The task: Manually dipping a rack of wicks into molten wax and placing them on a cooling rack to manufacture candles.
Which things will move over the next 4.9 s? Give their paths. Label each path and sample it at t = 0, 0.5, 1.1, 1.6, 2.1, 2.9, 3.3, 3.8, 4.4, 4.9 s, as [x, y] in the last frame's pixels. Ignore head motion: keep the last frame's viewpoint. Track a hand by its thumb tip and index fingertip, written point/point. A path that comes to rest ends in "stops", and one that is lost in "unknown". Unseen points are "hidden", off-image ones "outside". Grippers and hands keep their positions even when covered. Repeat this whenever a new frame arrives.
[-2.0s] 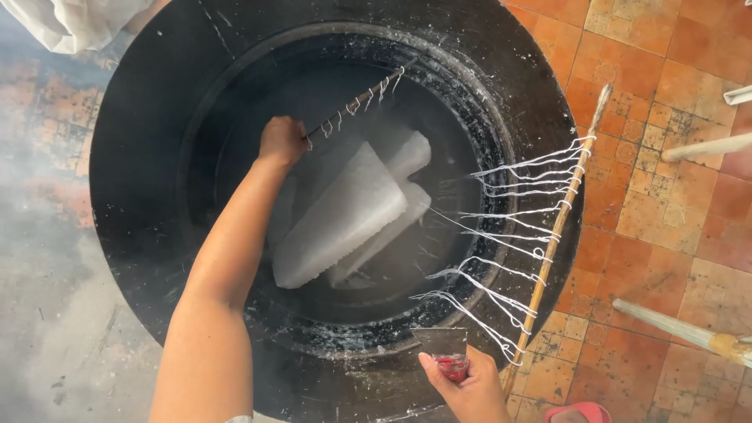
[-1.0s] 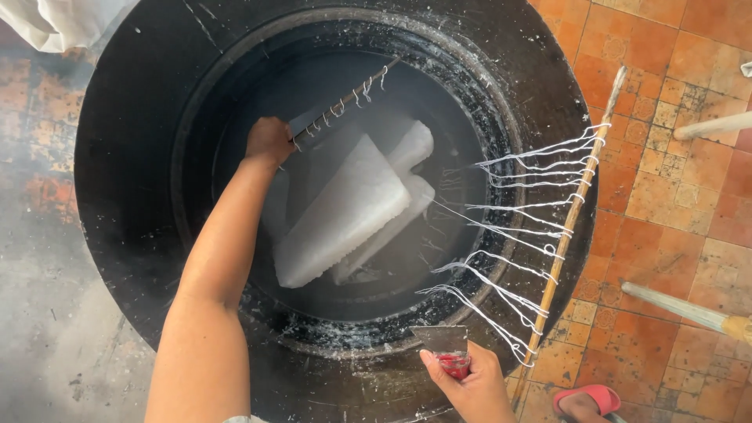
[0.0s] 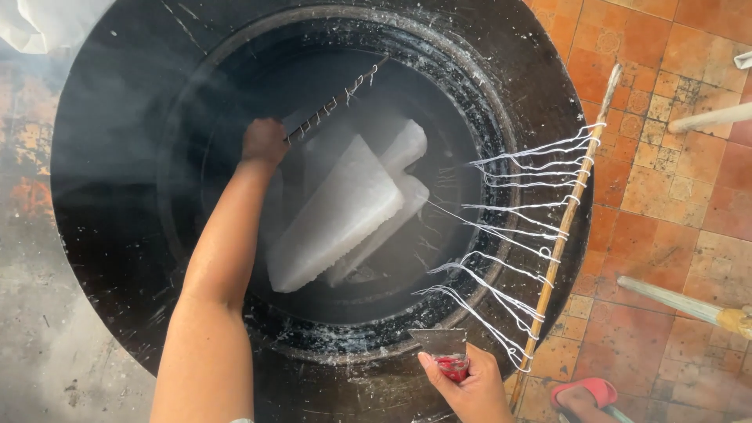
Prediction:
dark wooden stick with white wicks: [303, 128] [301, 128] [292, 127] [128, 151] [237, 391] outside outside outside hidden outside
metal scraper with red and wooden handle: [449, 362] [452, 361] [477, 374] [653, 39] [653, 236] hidden hidden hidden hidden outside
left hand: [281, 143]/[274, 144] [279, 144]/[273, 148] [265, 151]/[262, 147] [109, 147]/[85, 117] [165, 395]/[174, 388] outside outside outside unknown
right hand: [423, 358]/[466, 378] [426, 357]/[468, 378] [443, 373]/[439, 355] [557, 134]/[588, 78] [585, 350]/[617, 201] outside outside outside outside outside

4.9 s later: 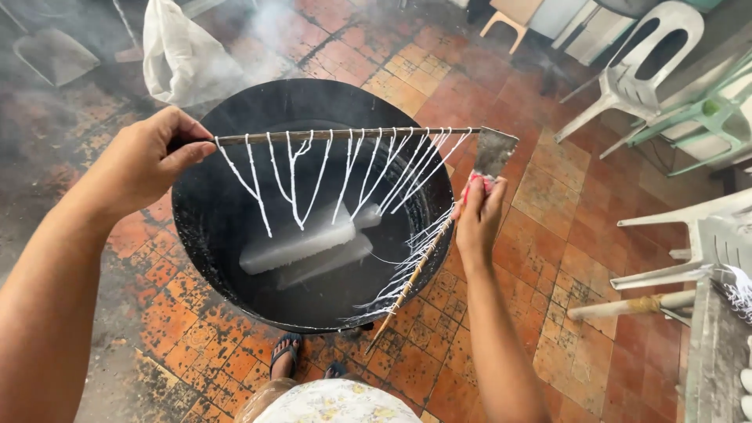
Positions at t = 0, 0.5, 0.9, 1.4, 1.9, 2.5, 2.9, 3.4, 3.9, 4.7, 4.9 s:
dark wooden stick with white wicks: [335, 134] [328, 133] [329, 118] [308, 41] [300, 51] [306, 71] [310, 64] [307, 49] [317, 62] [333, 49] [331, 57]
metal scraper with red and wooden handle: [483, 180] [461, 169] [444, 186] [399, 206] [406, 165] [371, 164] [361, 201] [356, 232] [378, 144] [384, 222] [436, 175]
left hand: [206, 150]/[203, 149] [201, 147]/[196, 147] [190, 136]/[188, 137] [133, 56]/[124, 56] [145, 82]/[133, 82] [158, 102]/[152, 105] [163, 91]/[157, 94] [154, 82]/[148, 85] [166, 97]/[164, 100] [165, 87]/[156, 85] [166, 94]/[159, 90]
right hand: [479, 181]/[474, 190] [457, 170]/[456, 180] [439, 185]/[437, 195] [395, 212]/[403, 212] [402, 176]/[407, 173] [366, 172]/[372, 171] [360, 209]/[365, 208] [360, 240]/[366, 237] [372, 155]/[378, 153] [389, 233]/[388, 237] [434, 186]/[428, 191]

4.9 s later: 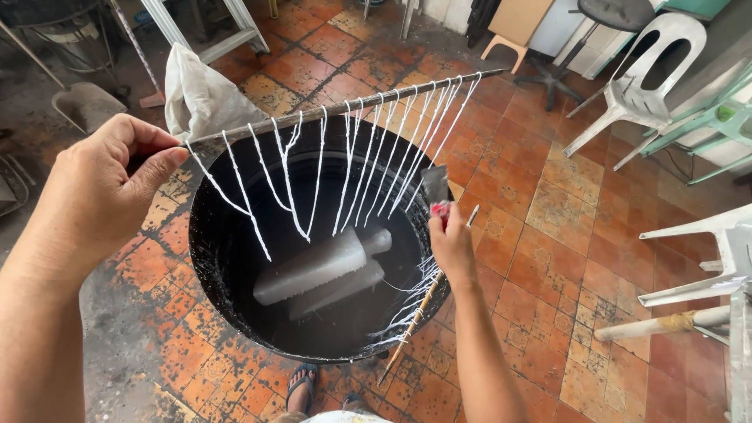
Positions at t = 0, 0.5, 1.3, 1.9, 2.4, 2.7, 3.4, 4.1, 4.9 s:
dark wooden stick with white wicks: [329, 110] [329, 104] [330, 119] [344, 122] [339, 118] [340, 116] [351, 143] [355, 140] [360, 137]
metal scraper with red and wooden handle: [439, 208] [408, 219] [383, 201] [361, 235] [354, 265] [333, 239] [331, 229] [339, 295] [336, 242]
left hand: [179, 156]/[173, 152] [176, 151]/[171, 150] [197, 165]/[194, 165] [211, 165]/[209, 167] [209, 165]/[207, 167] [211, 164]/[211, 166] [235, 184]/[234, 186] [242, 177]/[236, 176] [244, 180]/[240, 179]
right hand: [438, 218]/[433, 224] [405, 225]/[406, 230] [379, 213]/[379, 218] [360, 244]/[366, 250] [358, 273]/[362, 278] [335, 249]/[341, 254] [334, 243]/[333, 246] [339, 306]/[351, 305] [335, 253]/[343, 248]

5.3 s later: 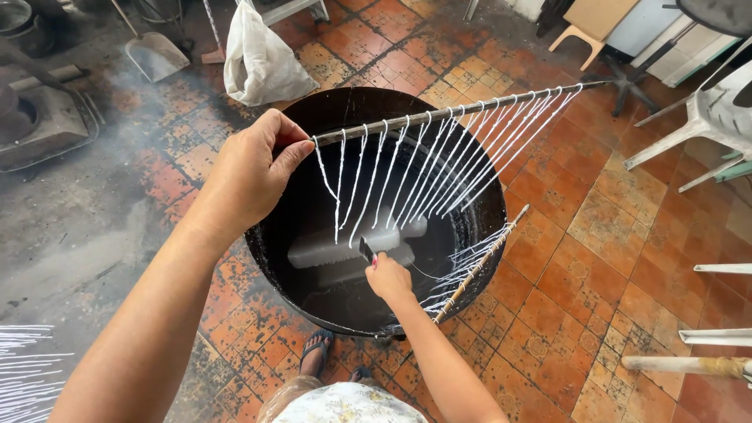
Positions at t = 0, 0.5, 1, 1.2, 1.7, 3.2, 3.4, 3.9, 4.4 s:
dark wooden stick with white wicks: [432, 115] [433, 120] [435, 118] [433, 117] [394, 134] outside outside outside outside
metal scraper with red and wooden handle: [372, 258] [359, 211] [349, 269] [366, 279] [509, 223] outside outside outside outside
left hand: [308, 146]/[304, 145] [310, 151]/[306, 150] [308, 152]/[303, 149] [305, 150]/[301, 149] [278, 163]/[274, 162] unknown
right hand: [374, 268]/[380, 267] [358, 225]/[359, 217] [351, 278]/[357, 278] [367, 289]/[375, 291] [485, 232]/[487, 233] unknown

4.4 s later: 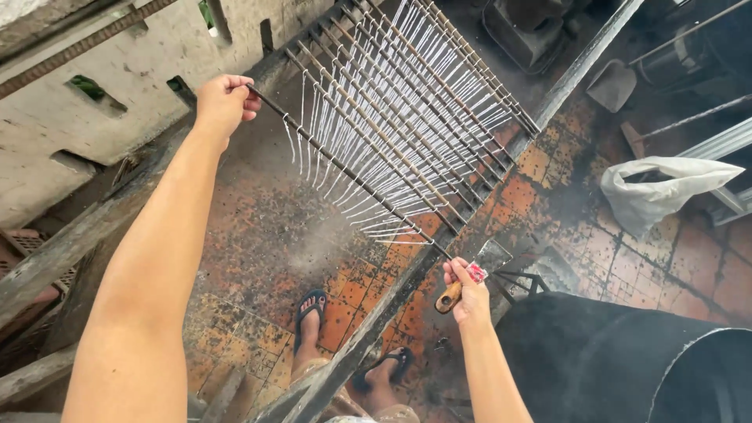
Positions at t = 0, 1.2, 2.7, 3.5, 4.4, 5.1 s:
light bamboo stick with white wicks: outside outside outside outside outside [695, 410]
metal scraper with red and wooden handle: [474, 274] [467, 263] outside outside outside outside
left hand: [241, 89]/[254, 86] [252, 68]/[265, 56] outside outside outside [682, 405]/[684, 401]
right hand: [453, 262]/[456, 260] [449, 252]/[452, 250] outside outside outside outside

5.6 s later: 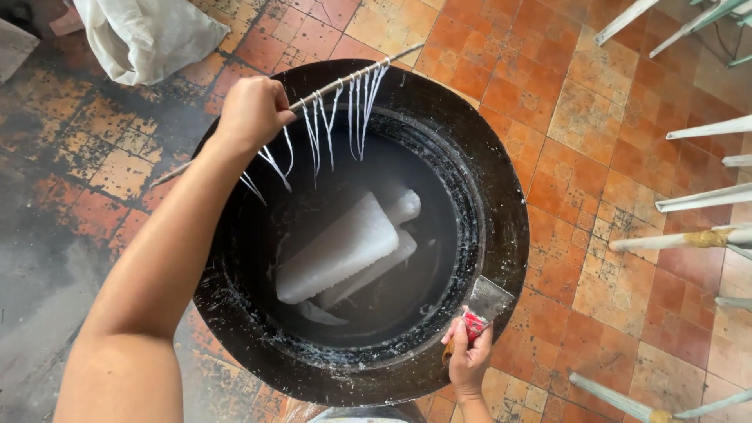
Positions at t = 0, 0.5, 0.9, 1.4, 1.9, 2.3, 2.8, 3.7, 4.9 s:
light bamboo stick with white wicks: [294, 107] [319, 171] [317, 165] [317, 166] [321, 172] [335, 186] [324, 181] [326, 174] [330, 167]
metal scraper with red and wooden handle: [474, 322] [479, 318] [481, 319] [480, 320] [480, 318] [480, 319] [481, 319] [480, 319] [424, 282]
left hand: [292, 116]/[283, 115] [316, 180]/[312, 178] [310, 172]/[305, 173] [307, 177]/[307, 175] [314, 179]/[311, 179] [328, 194]/[325, 195] [318, 190]/[313, 193] [321, 184]/[317, 182] [323, 179]/[321, 181]
right hand: [463, 324]/[464, 309] [467, 320]/[468, 305] [468, 320]/[468, 307] [468, 321]/[468, 308] [468, 320]/[467, 307] [468, 320]/[467, 307] [468, 319]/[467, 307] [468, 321]/[466, 311] [415, 286]/[409, 280]

